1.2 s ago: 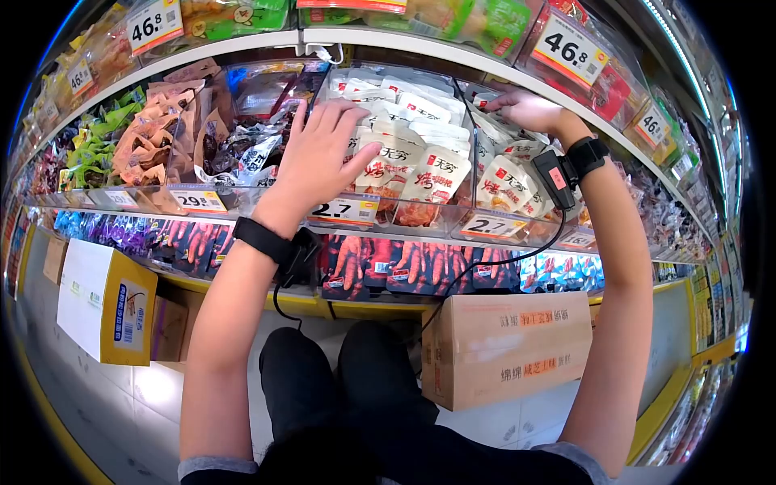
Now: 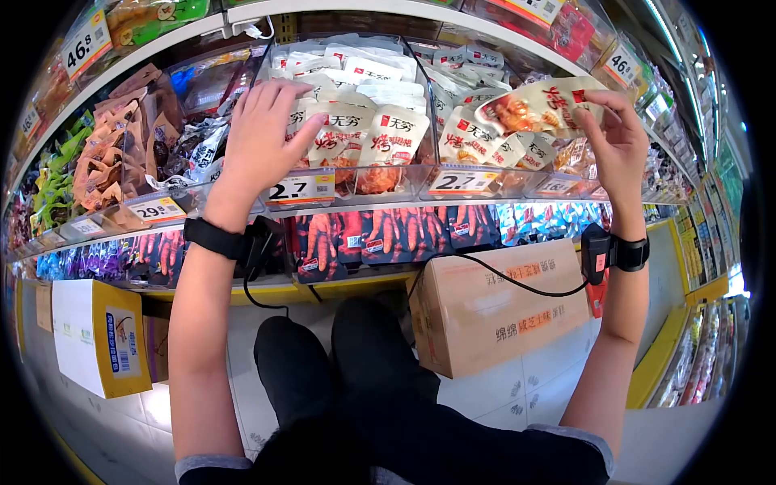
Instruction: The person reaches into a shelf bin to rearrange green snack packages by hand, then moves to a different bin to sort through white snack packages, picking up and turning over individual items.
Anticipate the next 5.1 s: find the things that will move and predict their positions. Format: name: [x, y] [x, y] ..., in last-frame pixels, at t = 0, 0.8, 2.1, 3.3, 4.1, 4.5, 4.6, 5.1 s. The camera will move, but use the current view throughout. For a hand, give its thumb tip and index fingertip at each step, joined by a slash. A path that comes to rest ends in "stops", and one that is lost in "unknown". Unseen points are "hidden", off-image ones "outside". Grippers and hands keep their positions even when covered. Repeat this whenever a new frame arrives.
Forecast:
white roast chicken snack packet: [537, 109] [473, 132] [462, 132] [475, 140] stops
white roast chicken snack packet: [466, 141] hidden hidden [507, 136] [511, 136] [511, 139] [515, 137] [507, 143]
left hand: [314, 115]/[304, 86] [313, 116]/[304, 87] [329, 117]/[336, 81] [488, 128]/[472, 110] [481, 132]/[474, 106] [478, 133]/[470, 106] [477, 143]/[470, 115] [478, 132]/[474, 98]
right hand: [580, 109]/[585, 87] [491, 115]/[479, 90] [473, 120]/[468, 87] [507, 136]/[519, 114] [471, 169]/[480, 176] [498, 171]/[497, 173] [511, 157]/[511, 164] [523, 139]/[533, 144]

